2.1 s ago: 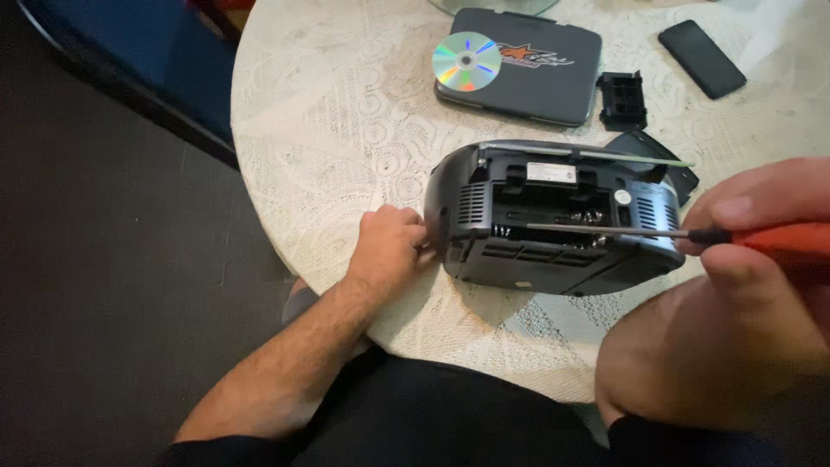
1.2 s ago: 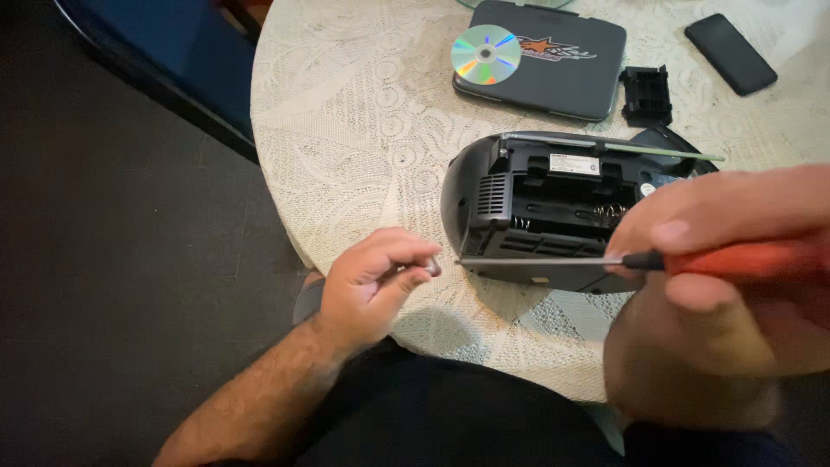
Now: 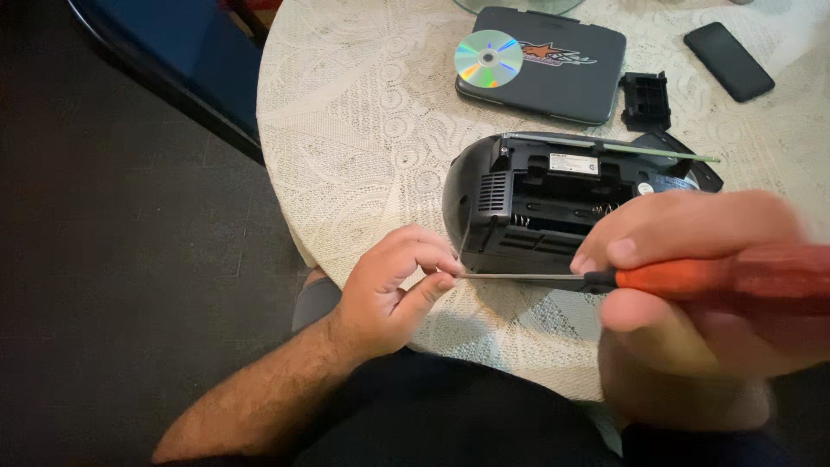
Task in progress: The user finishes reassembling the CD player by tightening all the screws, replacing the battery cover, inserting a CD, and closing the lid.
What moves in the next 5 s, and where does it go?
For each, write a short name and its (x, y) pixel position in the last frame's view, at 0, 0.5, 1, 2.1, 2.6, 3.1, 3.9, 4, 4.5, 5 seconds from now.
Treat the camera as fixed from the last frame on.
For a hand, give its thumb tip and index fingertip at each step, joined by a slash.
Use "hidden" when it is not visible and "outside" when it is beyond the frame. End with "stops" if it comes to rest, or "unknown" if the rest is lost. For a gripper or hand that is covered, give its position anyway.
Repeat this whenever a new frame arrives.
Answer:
red-handled screwdriver: (626, 280) (729, 263) (792, 263) (556, 214) (531, 205) (509, 194) (476, 220) (493, 223) (540, 209) (505, 210)
black portable CD player: (572, 211) (572, 211) (554, 219) (535, 218) stops
small silver screw: (460, 275) (471, 264) (498, 263) (435, 254) hidden hidden hidden hidden hidden hidden
left hand: (449, 273)/(458, 272) (469, 271)/(441, 147) (479, 300)/(450, 199) (475, 298)/(460, 203) stops
right hand: (607, 302)/(641, 273) (737, 288)/(725, 233) (788, 251)/(752, 271) (521, 225)/(572, 192) (501, 213)/(579, 144) (505, 212)/(552, 75) (525, 215)/(524, 122) (577, 202)/(545, 143) (568, 183)/(584, 161) (555, 181)/(565, 136)

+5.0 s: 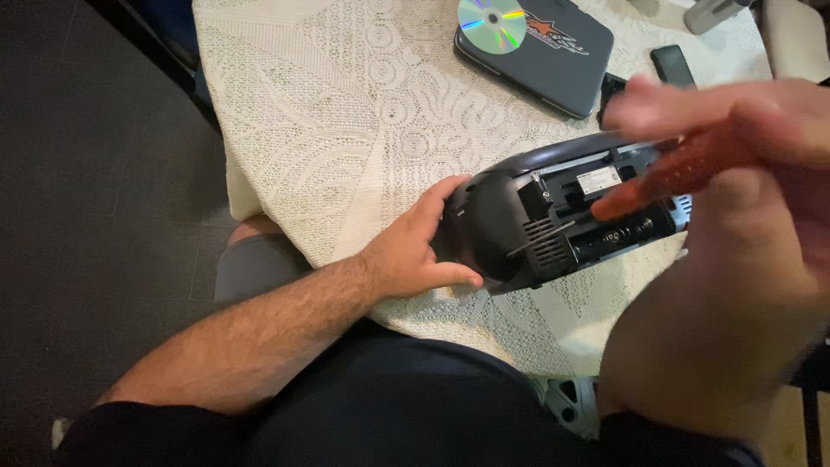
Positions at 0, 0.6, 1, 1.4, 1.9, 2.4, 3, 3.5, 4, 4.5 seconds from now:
red-handled screwdriver: (611, 205) (612, 211) (613, 214) (616, 209) (612, 220) (608, 209) (606, 217) (622, 220) (607, 217) (616, 211)
right hand: (699, 186)/(718, 138) (716, 182)/(782, 119) (695, 193)/(760, 133) (658, 193)/(759, 129) (688, 198)/(765, 136) (731, 174)/(736, 133) (704, 221)/(735, 180) (677, 203)/(763, 143) (677, 214)/(761, 143) (683, 166)/(752, 133)

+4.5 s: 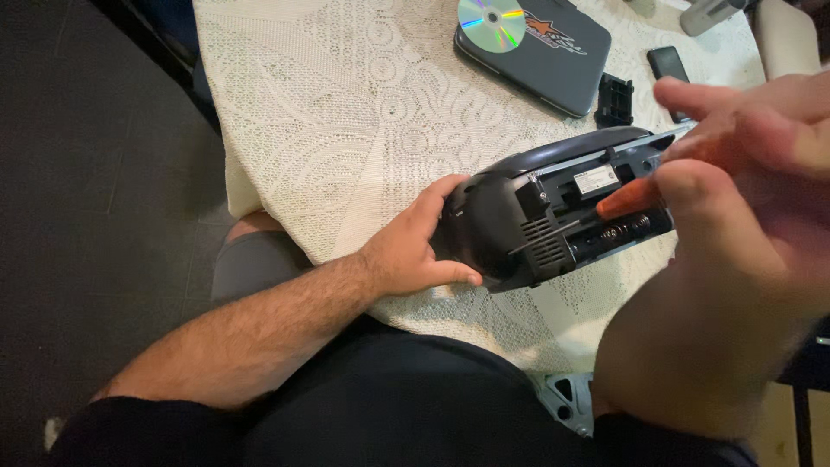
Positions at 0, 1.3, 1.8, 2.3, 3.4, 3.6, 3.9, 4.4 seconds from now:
right hand: (681, 160)/(748, 127) (724, 160)/(672, 143) (685, 202)/(725, 136) (727, 169)/(674, 146) (752, 189)/(745, 109) (711, 171)/(728, 100) (738, 174)/(681, 161) (726, 174)/(719, 141)

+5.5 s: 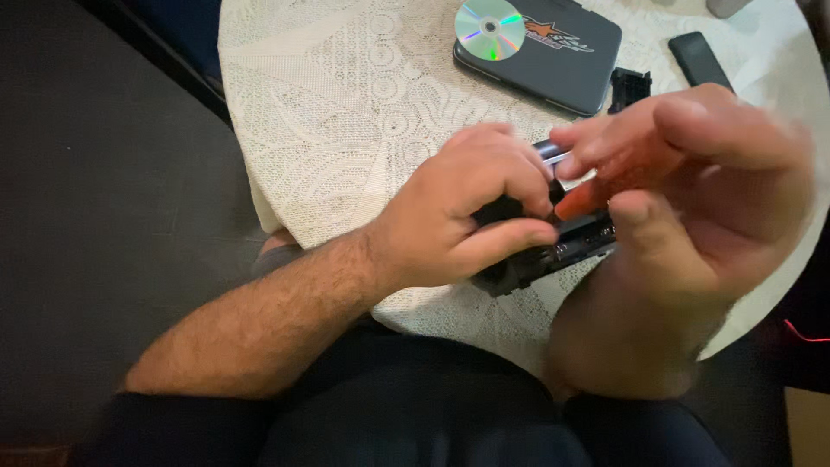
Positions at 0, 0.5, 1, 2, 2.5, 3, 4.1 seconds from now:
red-handled screwdriver: (575, 202) (582, 204) (579, 219) (586, 228) (574, 270) (548, 282) (553, 273)
black portable CD player: (565, 223) (563, 208) (564, 205) (584, 212) (593, 203) (579, 209) (552, 210)
left hand: (552, 234)/(538, 218) (513, 298)/(527, 181) (518, 302)/(532, 189) (540, 320)/(574, 152) (509, 310)/(538, 193) (509, 317)/(537, 202) (490, 315)/(493, 187)
right hand: (621, 203)/(678, 107) (577, 206)/(682, 111) (583, 235)/(656, 145) (601, 238)/(634, 175) (594, 275)/(610, 223) (569, 287)/(584, 264) (559, 299)/(595, 243)

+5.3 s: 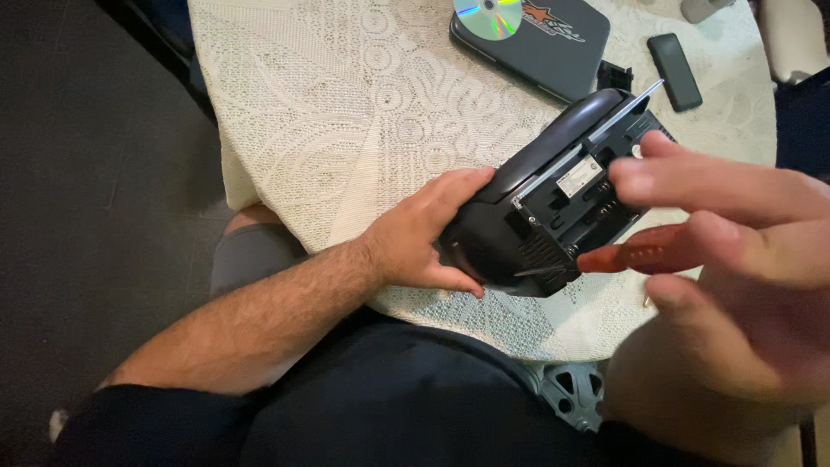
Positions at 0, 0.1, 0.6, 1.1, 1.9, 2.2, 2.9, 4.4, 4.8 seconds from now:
red-handled screwdriver: (597, 261) (598, 267) (602, 269) (595, 267) (600, 285) (594, 278) (597, 283) (682, 232) (738, 240)
black portable CD player: (564, 193) (564, 195) (563, 196) (560, 197) (563, 199) (562, 197) (562, 196) (617, 193) (613, 190)
left hand: (477, 299)/(487, 175) (477, 300)/(489, 176) (477, 301)/(489, 179) (475, 300)/(486, 178) (475, 304)/(488, 182) (476, 302)/(489, 177) (477, 301)/(489, 178) (658, 231)/(721, 201) (719, 245)/(771, 206)
right hand: (659, 274)/(703, 220) (666, 285)/(710, 231) (613, 301)/(708, 249) (634, 298)/(711, 241) (620, 314)/(692, 271) (655, 294)/(704, 260) (673, 306)/(699, 277) (654, 214)/(653, 159) (663, 214)/(622, 173)

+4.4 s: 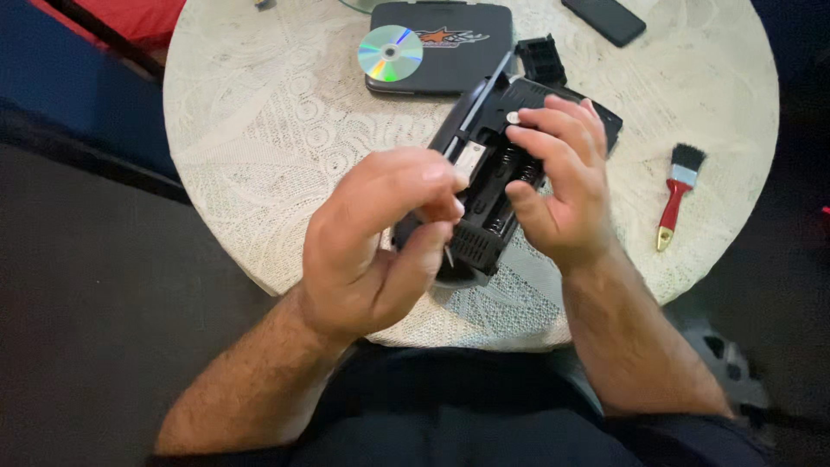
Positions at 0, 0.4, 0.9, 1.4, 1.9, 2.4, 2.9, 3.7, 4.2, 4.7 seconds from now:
red-handled screwdriver: (442, 215) (456, 211) (453, 210) (477, 224) (475, 262) (468, 242) (465, 227) (447, 226) (440, 230) (450, 227)
black portable CD player: (488, 179) (489, 176) (497, 177) (496, 176) (495, 177) (491, 177) (493, 176) (492, 176) (492, 176) (460, 178)
left hand: (436, 220)/(445, 184) (458, 218)/(453, 180) (451, 211)/(443, 196) (456, 219)/(474, 208) (485, 272)/(469, 264) (437, 233)/(454, 238) (446, 225)/(454, 217) (446, 236)/(431, 220) (447, 248)/(429, 215) (459, 267)/(419, 161)
right hand: (515, 186)/(513, 135) (530, 181)/(501, 156) (531, 183)/(499, 159) (532, 178)/(501, 158) (536, 187)/(499, 164) (535, 183)/(502, 163) (535, 183)/(504, 163) (534, 183)/(504, 164) (530, 178)/(507, 156) (456, 235)/(425, 187)

